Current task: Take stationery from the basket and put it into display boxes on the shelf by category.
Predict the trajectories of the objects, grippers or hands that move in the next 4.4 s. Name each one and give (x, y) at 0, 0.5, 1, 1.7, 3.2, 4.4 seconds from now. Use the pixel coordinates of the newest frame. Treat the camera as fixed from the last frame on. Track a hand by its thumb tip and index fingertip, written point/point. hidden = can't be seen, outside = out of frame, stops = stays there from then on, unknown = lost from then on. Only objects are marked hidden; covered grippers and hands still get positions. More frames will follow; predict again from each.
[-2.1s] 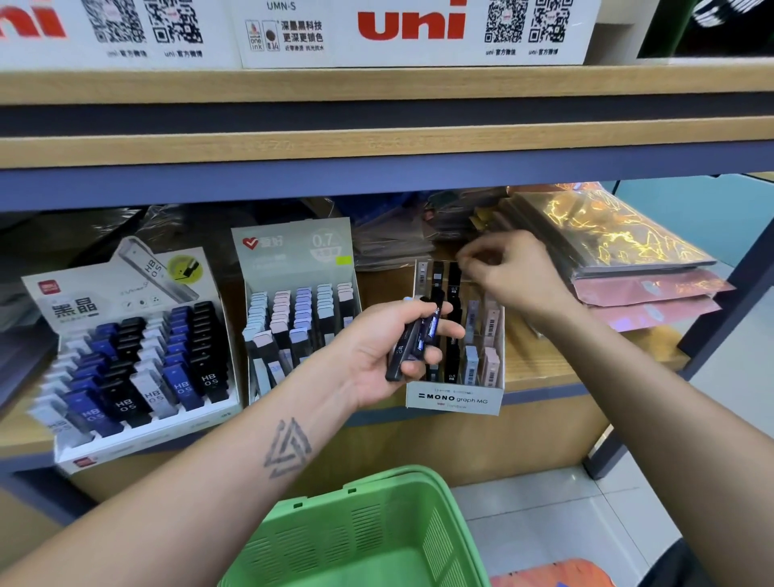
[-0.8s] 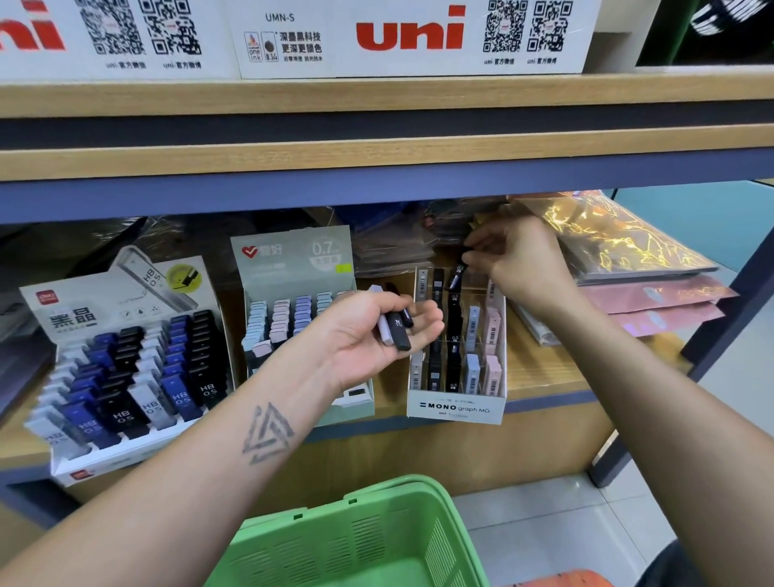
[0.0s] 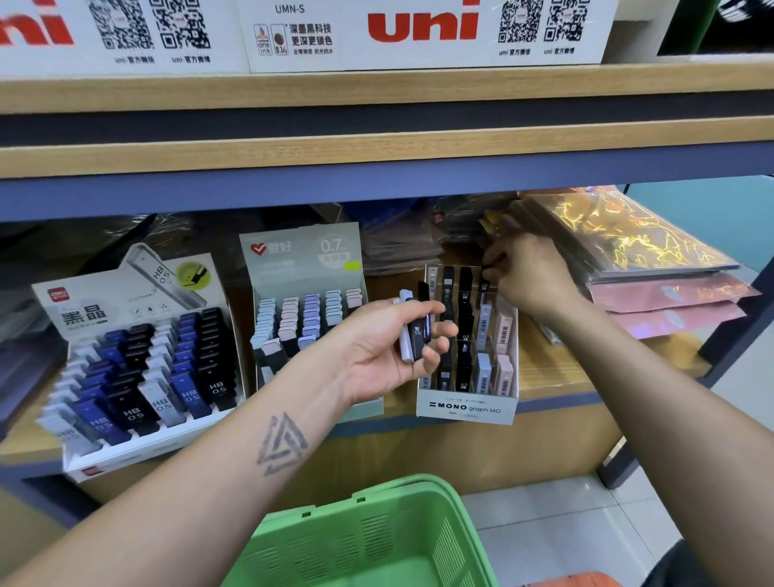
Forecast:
bunch of pencil lead cases: (414, 327) (418, 335) (411, 346) (395, 306) (413, 305) (419, 351)
pale blue pencil lead case: hidden hidden (417, 322) (447, 294) (469, 297) (488, 331)
left hand: (437, 312)/(444, 312) (443, 328)/(454, 322) (444, 350)/(447, 340) (434, 325)/(435, 324) (454, 318)/(446, 327) (438, 346)/(469, 346)
right hand: (494, 269)/(484, 260) (440, 273)/(432, 273) (423, 304)/(419, 303) (478, 296)/(461, 268) (486, 283)/(482, 273) (446, 297)/(436, 295)

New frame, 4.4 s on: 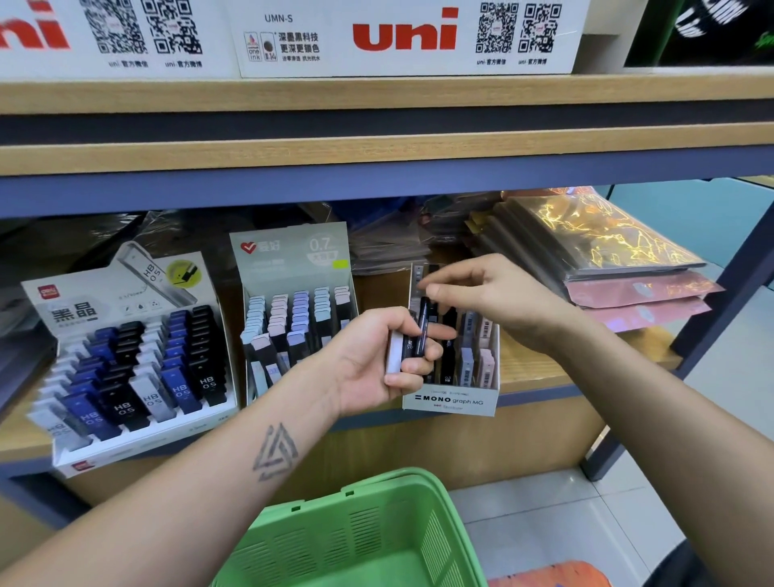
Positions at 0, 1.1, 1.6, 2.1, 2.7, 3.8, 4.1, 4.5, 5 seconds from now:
bunch of pencil lead cases: (404, 344) (389, 332) (395, 338) (394, 335) hidden hidden hidden hidden hidden
black pencil lead case: (422, 324) (487, 259) (471, 286) hidden hidden hidden hidden hidden hidden
black pencil lead case: hidden hidden hidden (405, 327) (414, 302) (475, 279) (472, 288) hidden hidden
lavender pencil lead case: (394, 353) (384, 334) (391, 338) (390, 338) (366, 338) (411, 331) (421, 331) (424, 328) (443, 287)
left hand: (422, 339)/(453, 339) (424, 309)/(431, 312) (424, 319)/(438, 324) (407, 301)/(448, 332) (400, 310)/(407, 311) (420, 314)/(435, 320) (425, 314)/(439, 314) (423, 312)/(431, 307) (416, 317)/(416, 308)
right hand: (430, 292)/(421, 290) (496, 251)/(495, 235) (472, 273)/(467, 264) (415, 302)/(405, 293) (439, 309)/(433, 295) (480, 267)/(480, 250) (472, 277)/(470, 264) (461, 262)/(455, 256) (462, 282)/(456, 264)

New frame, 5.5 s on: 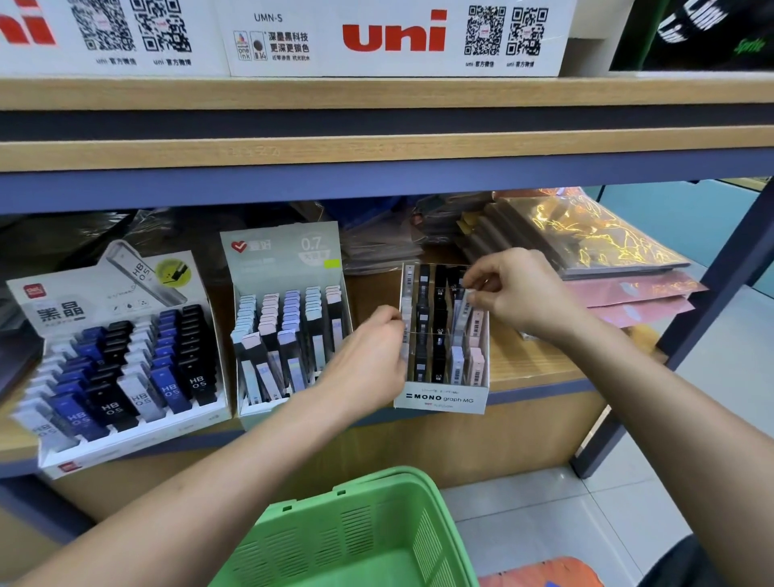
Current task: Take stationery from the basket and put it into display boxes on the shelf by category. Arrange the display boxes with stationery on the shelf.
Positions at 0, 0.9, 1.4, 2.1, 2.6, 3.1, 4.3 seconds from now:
black pencil lead case: hidden hidden hidden hidden (147, 570) hidden (316, 394)
left hand: (397, 349)/(403, 330) (395, 349)/(405, 323) (384, 348)/(396, 326) (124, 544)/(129, 536) outside/(137, 577) (173, 569)/(179, 555) (312, 420)/(316, 418)
right hand: (469, 295)/(462, 283) (415, 261)/(410, 256) (417, 262)/(408, 255) (162, 556)/(157, 555) (149, 556)/(152, 560) (146, 536)/(168, 544) (330, 392)/(327, 383)

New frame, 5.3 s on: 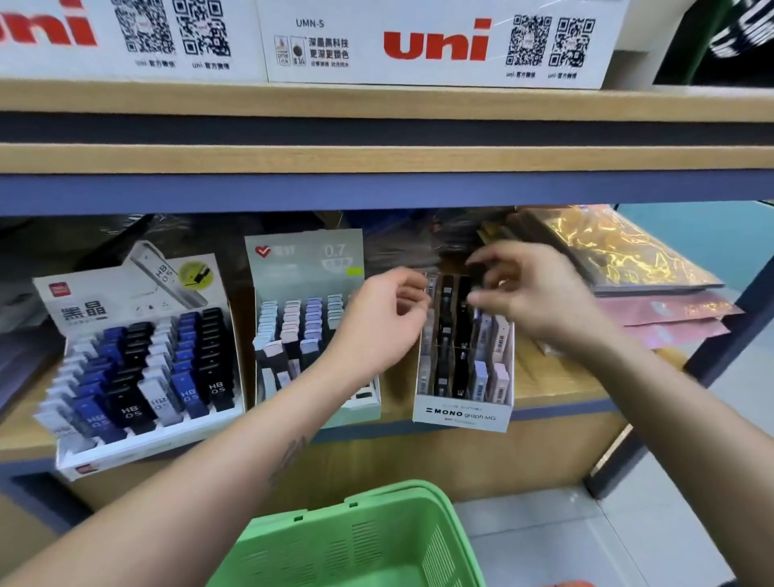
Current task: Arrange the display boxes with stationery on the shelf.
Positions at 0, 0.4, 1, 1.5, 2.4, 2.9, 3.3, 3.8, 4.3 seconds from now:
black pencil lead case: (456, 309) (497, 275) (487, 294) (487, 288) (489, 288) hidden hidden hidden hidden
left hand: (422, 304)/(429, 281) (427, 335)/(438, 307) (430, 334)/(438, 308) (426, 332)/(435, 304) (426, 327)/(436, 299) unknown
right hand: (468, 296)/(466, 261) (497, 262)/(499, 243) (496, 289)/(487, 274) (500, 286)/(475, 270) (505, 279)/(486, 274) (449, 280)/(425, 273) unknown

